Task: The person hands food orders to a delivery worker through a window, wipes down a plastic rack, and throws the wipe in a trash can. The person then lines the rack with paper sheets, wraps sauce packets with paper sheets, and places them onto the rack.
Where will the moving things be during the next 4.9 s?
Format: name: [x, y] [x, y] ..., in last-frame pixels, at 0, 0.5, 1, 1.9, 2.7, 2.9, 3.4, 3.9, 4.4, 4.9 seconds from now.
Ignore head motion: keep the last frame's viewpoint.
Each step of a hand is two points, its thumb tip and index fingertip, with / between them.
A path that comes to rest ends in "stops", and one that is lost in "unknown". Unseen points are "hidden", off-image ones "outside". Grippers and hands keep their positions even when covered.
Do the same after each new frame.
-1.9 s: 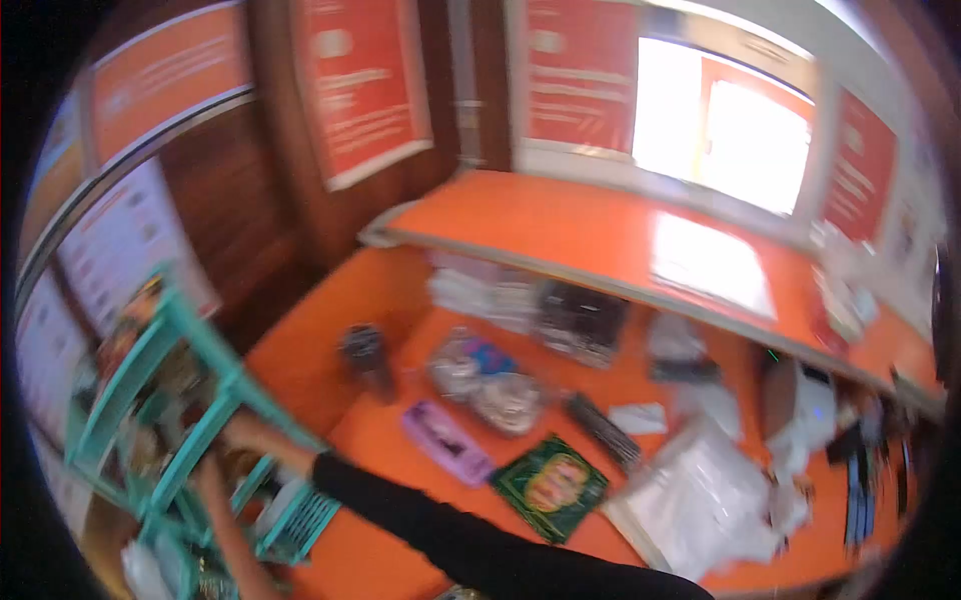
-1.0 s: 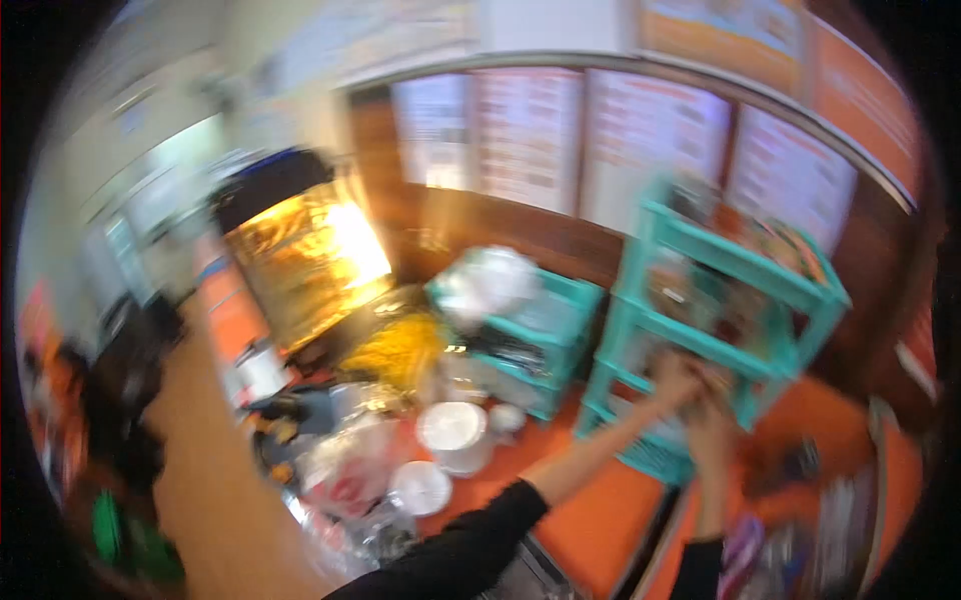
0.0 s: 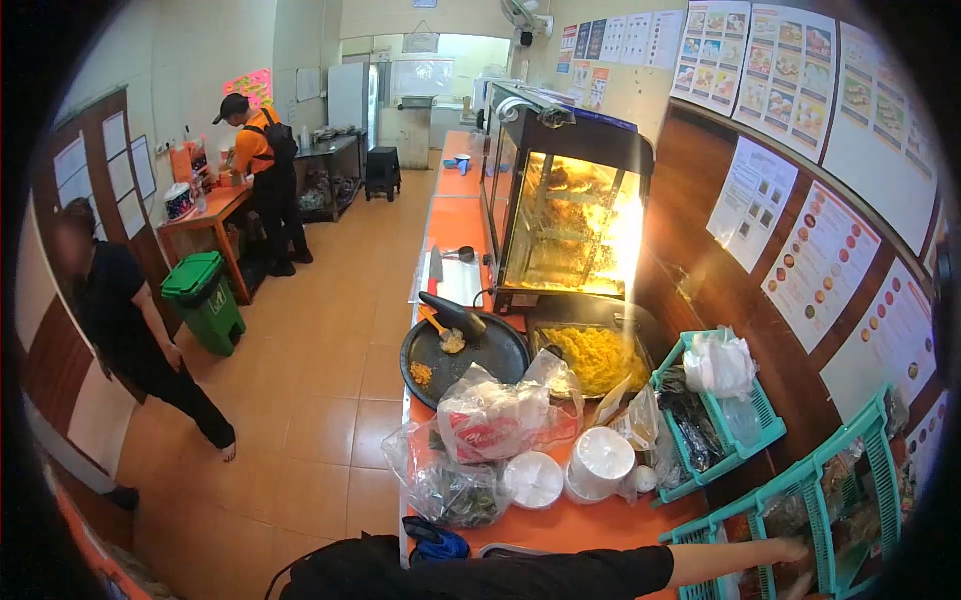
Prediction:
left hand: [796, 552]/[798, 536] [771, 500]/[770, 486] [760, 492]/[759, 479] [804, 542]/[804, 538] outside outside unknown
right hand: [799, 552]/[806, 545] [787, 493]/[788, 485] [783, 486]/[782, 477] [807, 587]/[808, 582] unknown

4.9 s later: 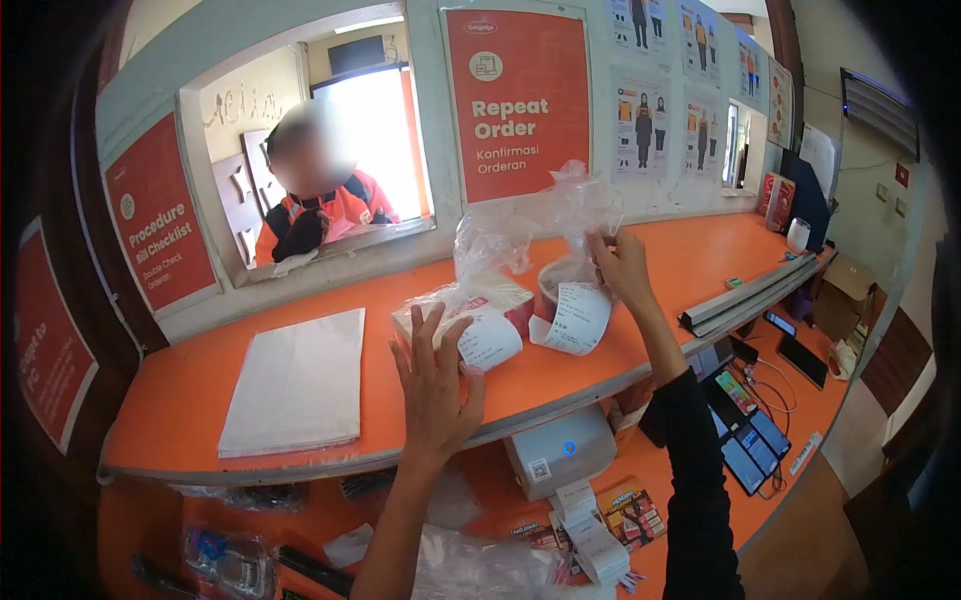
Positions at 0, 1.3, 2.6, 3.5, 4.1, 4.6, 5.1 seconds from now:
bagged red and white food box: [468, 321] [457, 348] outside hidden hidden hidden hidden
bagged round food tub with receipt: [574, 294] [356, 255] hidden hidden hidden hidden hidden
left hand: [470, 370]/[464, 319] [505, 382]/[473, 327] outside unknown
right hand: [589, 230]/[590, 244] [342, 175]/[347, 192] outside outside unknown

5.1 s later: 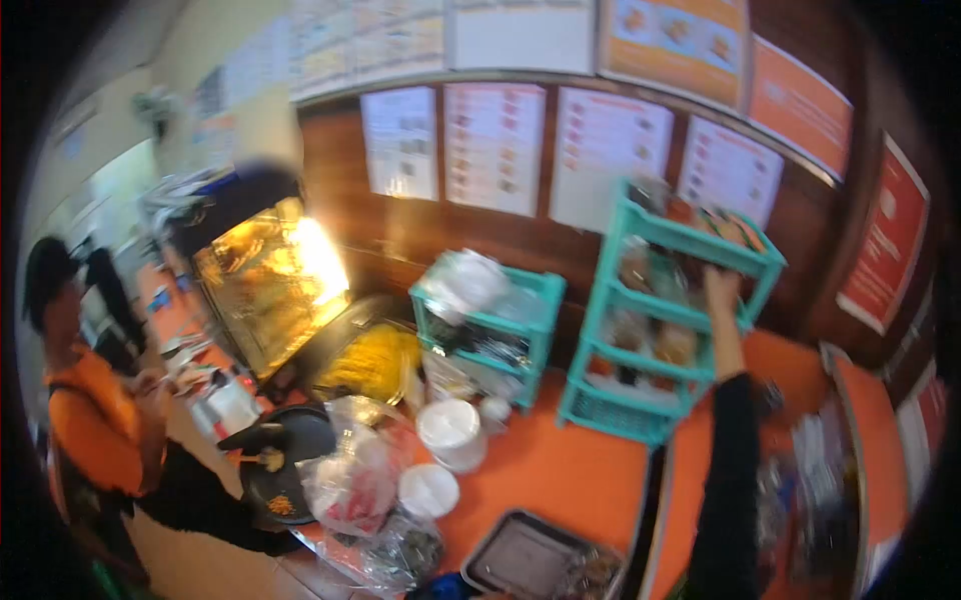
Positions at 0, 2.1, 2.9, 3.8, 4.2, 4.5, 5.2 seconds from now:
bunch of brown sauce packets: [694, 280] [538, 550] [537, 559] [524, 574] [546, 571] [556, 574] [547, 567]
bunch of brown sauce packets in clear zip bags: [638, 265] [640, 261] [596, 520] [523, 552] [539, 566] stops
left hand: outside/[513, 592] [491, 584]/[491, 571] [542, 556]/[513, 526] [556, 597]/[561, 575] outside/[576, 574] outside outside/[572, 596]
right hand: [701, 260]/[715, 250] [650, 242]/[659, 236] [601, 508]/[602, 495] [531, 540]/[541, 526] [577, 564]/[577, 558] [668, 561]/[660, 571] outside

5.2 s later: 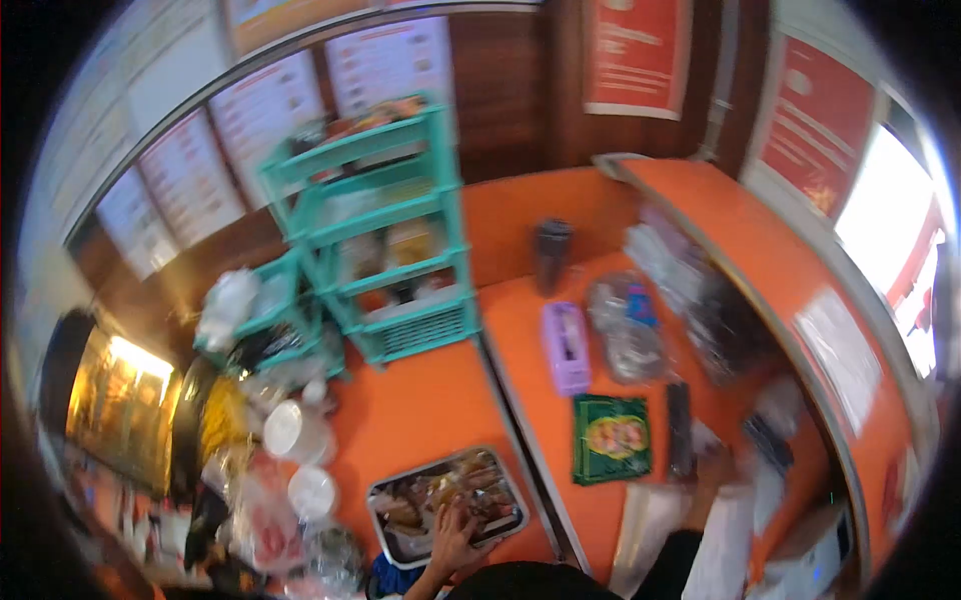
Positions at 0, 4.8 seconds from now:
bunch of brown sauce packets: [435, 502] [408, 486]

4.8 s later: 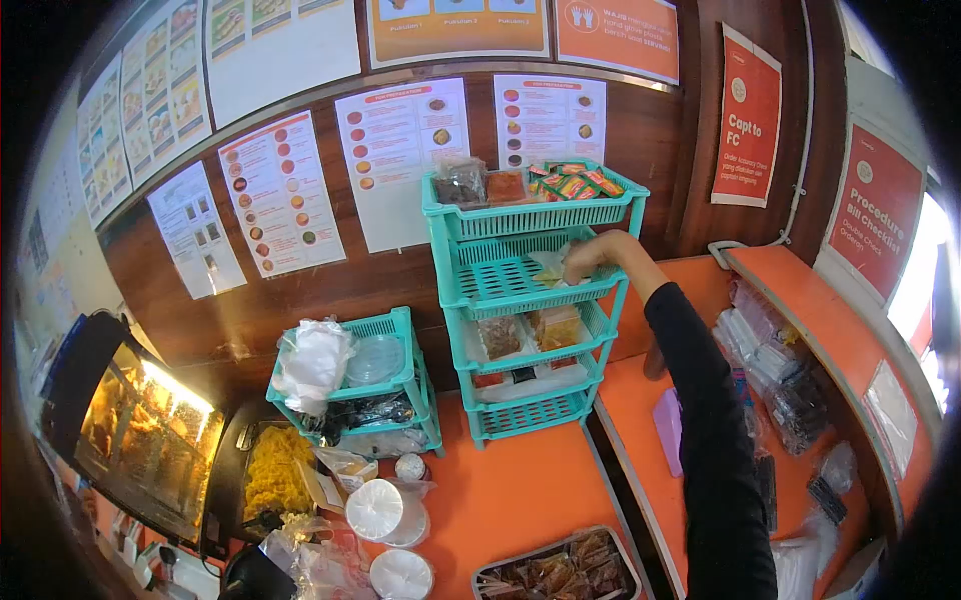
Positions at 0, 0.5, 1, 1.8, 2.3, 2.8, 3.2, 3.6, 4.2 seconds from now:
white tissue wipe: hidden hidden [558, 270] hidden hidden [482, 273] [516, 294] [471, 304] [463, 286]

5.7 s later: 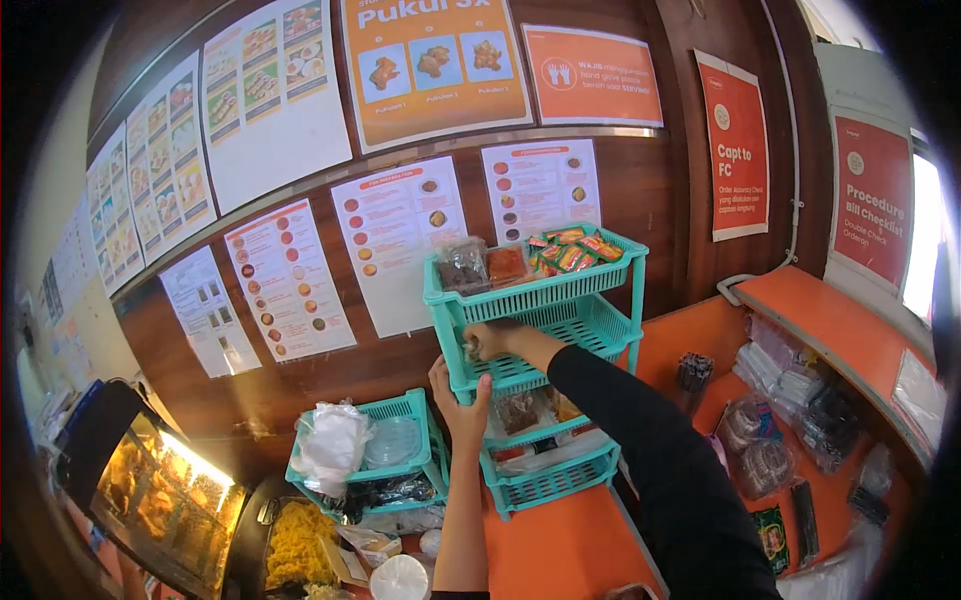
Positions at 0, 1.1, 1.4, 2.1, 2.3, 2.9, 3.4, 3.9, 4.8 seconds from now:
white tissue wipe: [470, 346] hidden hidden [493, 325] [464, 330] [442, 356] [515, 351] [558, 367] [661, 313]
left hand: [486, 373]/[457, 356] [508, 382]/[455, 352] [507, 378]/[453, 351] [492, 378]/[459, 359] [490, 377]/[447, 354] [487, 376]/[420, 375] [492, 381]/[433, 360] [461, 377]/[447, 361] [484, 376]/[452, 361]
right hand: [479, 356]/[472, 345] [577, 275]/[582, 254] [598, 317]/[607, 308] [486, 302]/[491, 279] [457, 320]/[456, 298] [450, 352]/[443, 341] [516, 352]/[508, 342] [573, 372]/[563, 362] [668, 310]/[665, 305]

